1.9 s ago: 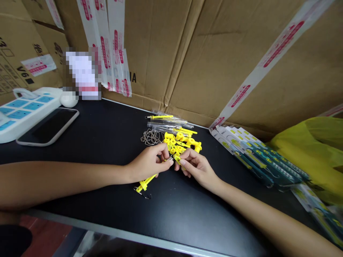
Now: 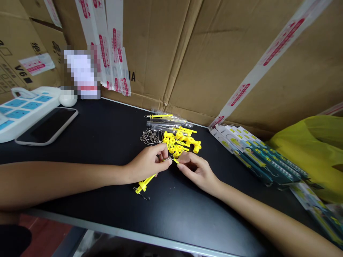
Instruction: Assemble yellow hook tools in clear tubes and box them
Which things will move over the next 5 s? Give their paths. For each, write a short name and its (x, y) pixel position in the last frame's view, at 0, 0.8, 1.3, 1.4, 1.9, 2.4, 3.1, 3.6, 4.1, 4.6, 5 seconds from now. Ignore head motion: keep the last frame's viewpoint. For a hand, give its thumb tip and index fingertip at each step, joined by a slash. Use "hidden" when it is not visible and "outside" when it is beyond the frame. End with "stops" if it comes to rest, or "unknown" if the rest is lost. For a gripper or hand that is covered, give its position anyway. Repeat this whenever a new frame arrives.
yellow rod with metal hook and spring: (148, 180) (148, 180) (149, 180) (149, 180) (149, 180) (149, 181) (150, 181) (151, 181) (149, 182) (139, 184) (136, 182)
left hand: (173, 162)/(166, 161) (173, 162)/(165, 161) (172, 163)/(165, 162) (172, 163)/(165, 162) (173, 162)/(166, 161) (172, 163)/(165, 162) (173, 162)/(166, 162) (173, 163)/(166, 163) (175, 162)/(167, 163) (175, 162)/(172, 168) (178, 166)/(170, 171)

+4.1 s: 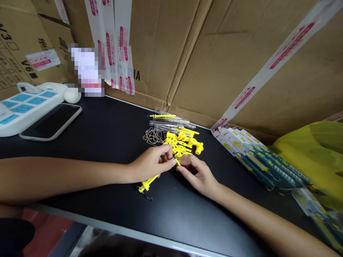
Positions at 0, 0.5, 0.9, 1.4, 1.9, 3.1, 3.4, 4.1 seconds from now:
yellow rod with metal hook and spring: (151, 181) (141, 182) (139, 180) (139, 175) (139, 175) (141, 176) (140, 175) (152, 181)
short yellow slotted plastic stem: (178, 162) (181, 164) (180, 167) (178, 167) (183, 167) (181, 164) stops
left hand: (178, 163)/(170, 163) (178, 162)/(174, 168) (181, 167)/(172, 171) (181, 163)/(169, 172) (180, 163)/(170, 172) (179, 160)/(169, 169) (178, 162)/(168, 172) (183, 169)/(177, 172)
right hand: (178, 168)/(179, 169) (183, 168)/(181, 172) (180, 169)/(179, 172) (180, 170)/(179, 172) (179, 171)/(177, 169) (178, 166)/(178, 167) (183, 163)/(178, 162) (184, 163)/(175, 154)

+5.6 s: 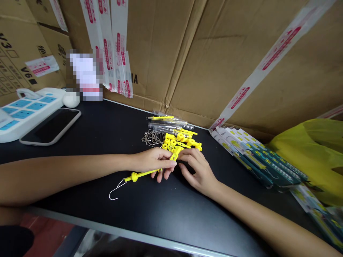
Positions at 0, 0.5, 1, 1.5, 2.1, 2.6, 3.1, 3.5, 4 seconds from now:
right hand: (181, 165)/(176, 160) (181, 165)/(176, 163) (181, 165)/(175, 164) (180, 166)/(176, 165) stops

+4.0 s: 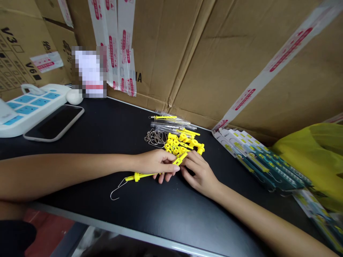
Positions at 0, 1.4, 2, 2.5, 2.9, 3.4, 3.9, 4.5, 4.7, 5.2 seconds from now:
yellow rod with metal hook and spring: (147, 175) (146, 175) (147, 175) (147, 176) (147, 175) (136, 176) (139, 177) (140, 176) (145, 176) (149, 175)
short yellow slotted plastic stem: (180, 159) (180, 159) (180, 159) (180, 160) (180, 159) (177, 163) (182, 166) (182, 166) (183, 168) (185, 164)
left hand: (181, 169)/(172, 174) (183, 170)/(172, 174) (182, 170)/(172, 175) (183, 170)/(172, 174) (182, 170)/(172, 174) (179, 170)/(170, 176) (180, 167)/(171, 174) (180, 168)/(172, 176) (182, 171)/(175, 181) (180, 167)/(174, 178)
right hand: (182, 166)/(178, 168) (181, 167)/(177, 169) (181, 168)/(176, 170) (182, 167)/(175, 166) (181, 167)/(176, 167) (183, 169)/(178, 161) (188, 168)/(187, 175) (188, 166)/(187, 171) (190, 165)/(189, 171) (200, 149)/(194, 150)

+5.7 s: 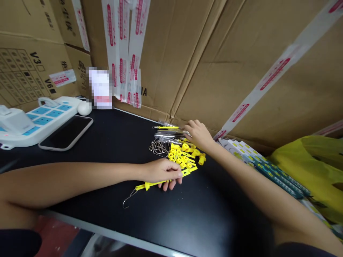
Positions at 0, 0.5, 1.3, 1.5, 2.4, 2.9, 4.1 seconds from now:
yellow rod with metal hook and spring: (154, 183) (146, 182) (145, 183) (151, 179) (152, 181) (166, 175) (178, 182)
short yellow slotted plastic stem: (188, 171) (185, 165) (186, 160) (190, 163) (195, 159) (200, 161) (218, 187)
clear tube with printed scale: (177, 133) (208, 148) (205, 155) (205, 159) (205, 158) (207, 159) (216, 186)
left hand: (183, 175)/(178, 183) (183, 166)/(176, 174) (179, 164)/(176, 170) (173, 166)/(178, 166) (181, 168)/(181, 165) (176, 168)/(184, 160) (179, 167)/(186, 160)
right hand: (184, 133)/(182, 130) (232, 139)/(225, 139) (219, 152)/(215, 148) (221, 153)/(215, 150) (220, 154)/(212, 152) (217, 154)/(207, 155) (183, 185)/(185, 180)

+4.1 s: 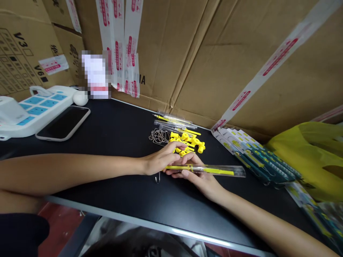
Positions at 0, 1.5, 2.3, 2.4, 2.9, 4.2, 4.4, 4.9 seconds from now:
yellow rod with metal hook and spring: (178, 168) (195, 157) (194, 159) (194, 159) (195, 160) (193, 159) (189, 161) (176, 138)
short yellow slotted plastic stem: (217, 171) (236, 144) (234, 147) (234, 147) (234, 148) (236, 156) (234, 160) (212, 140)
clear tube with printed scale: (216, 170) (215, 151) (213, 153) (213, 153) (214, 154) (213, 157) (212, 160) (193, 138)
left hand: (179, 155)/(186, 148) (183, 164)/(177, 168) (182, 166)/(176, 170) (182, 166)/(176, 169) (182, 167)/(176, 171) (184, 166)/(177, 162) (187, 171)/(183, 162) (172, 136)/(167, 144)
right hand: (183, 171)/(185, 166) (200, 156)/(195, 154) (194, 159)/(192, 158) (194, 159)/(192, 158) (194, 160)/(194, 161) (192, 160)/(192, 160) (188, 163)/(189, 164) (201, 156)/(199, 158)

